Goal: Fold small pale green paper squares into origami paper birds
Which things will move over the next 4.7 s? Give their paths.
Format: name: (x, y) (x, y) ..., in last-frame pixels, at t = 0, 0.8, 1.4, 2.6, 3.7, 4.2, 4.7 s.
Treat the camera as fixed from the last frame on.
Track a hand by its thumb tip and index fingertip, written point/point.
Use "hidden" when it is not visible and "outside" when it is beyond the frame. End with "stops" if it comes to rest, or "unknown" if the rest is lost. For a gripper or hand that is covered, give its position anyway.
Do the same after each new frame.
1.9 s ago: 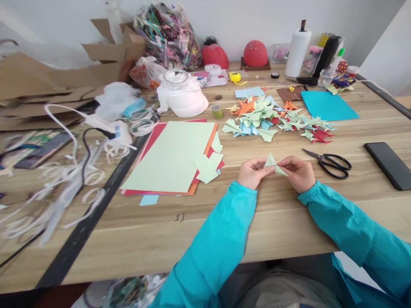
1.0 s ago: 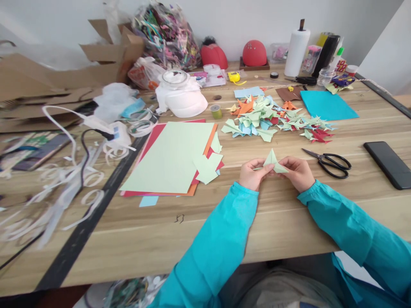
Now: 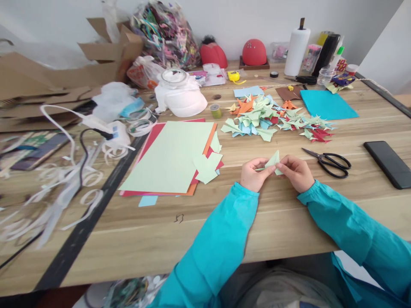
right hand: (277, 166)/(280, 169) (278, 164)/(280, 171) (277, 166)/(281, 170) (277, 164)/(277, 159) (276, 165)/(276, 165) stops

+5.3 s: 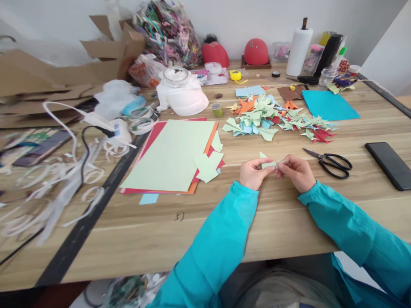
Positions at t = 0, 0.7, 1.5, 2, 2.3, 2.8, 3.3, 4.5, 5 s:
pale green folded origami paper: (269, 163) (270, 163) (271, 163) (271, 165) (271, 165) (272, 166) (275, 157) (282, 157) (282, 158)
left hand: (280, 169)/(274, 160) (277, 167)/(273, 160) (277, 167)/(272, 160) (279, 168)/(273, 162) (279, 168)/(273, 162) (279, 169)/(273, 162) (273, 158)/(271, 152) (281, 171)/(275, 160) (279, 168)/(274, 164)
right hand: (277, 166)/(281, 168) (275, 168)/(278, 173) (276, 167)/(279, 173) (276, 168)/(278, 176) (275, 167)/(278, 176) (284, 157)/(283, 169) (283, 157)/(285, 162) (281, 160)/(282, 162) (279, 163)/(277, 166)

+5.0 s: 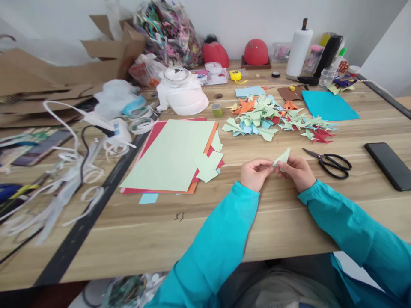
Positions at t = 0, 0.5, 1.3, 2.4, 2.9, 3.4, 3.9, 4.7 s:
left hand: (279, 168)/(274, 164) (276, 162)/(275, 161) (277, 162)/(275, 164) (275, 169)/(282, 167) (279, 169)/(275, 167) (279, 167)/(269, 164) (278, 167)/(270, 165) (272, 160)/(272, 163)
right hand: (279, 163)/(277, 166) (281, 159)/(277, 165) (279, 161)/(277, 167) (280, 162)/(281, 168) (278, 165)/(279, 171) (275, 169)/(277, 171) stops

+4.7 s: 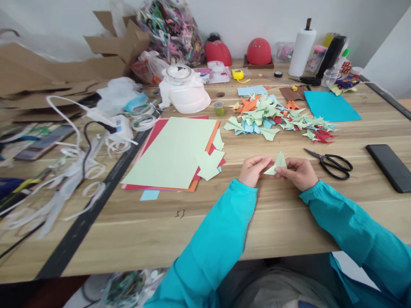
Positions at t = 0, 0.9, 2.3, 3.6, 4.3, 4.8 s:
left hand: (274, 159)/(274, 162) (281, 167)/(275, 164) (283, 167)/(281, 170) (280, 165)/(275, 166) (283, 168)/(276, 158) (283, 167)/(277, 160)
right hand: (275, 171)/(278, 172) (278, 170)/(278, 173) (279, 164)/(280, 172) (281, 162)/(280, 169) (280, 164)/(280, 170) (279, 166)/(280, 169)

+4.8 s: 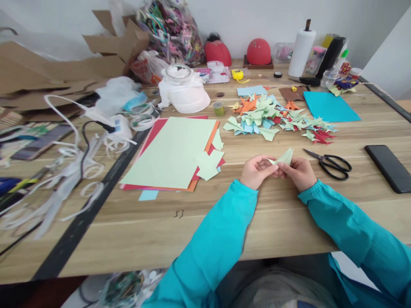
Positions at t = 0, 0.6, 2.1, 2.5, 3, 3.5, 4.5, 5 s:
left hand: (282, 168)/(276, 160) (279, 163)/(275, 168) (270, 156)/(273, 160) (271, 157)/(270, 161) (270, 155)/(270, 162) (282, 167)/(280, 171) (278, 161)/(275, 165) (279, 164)/(278, 169)

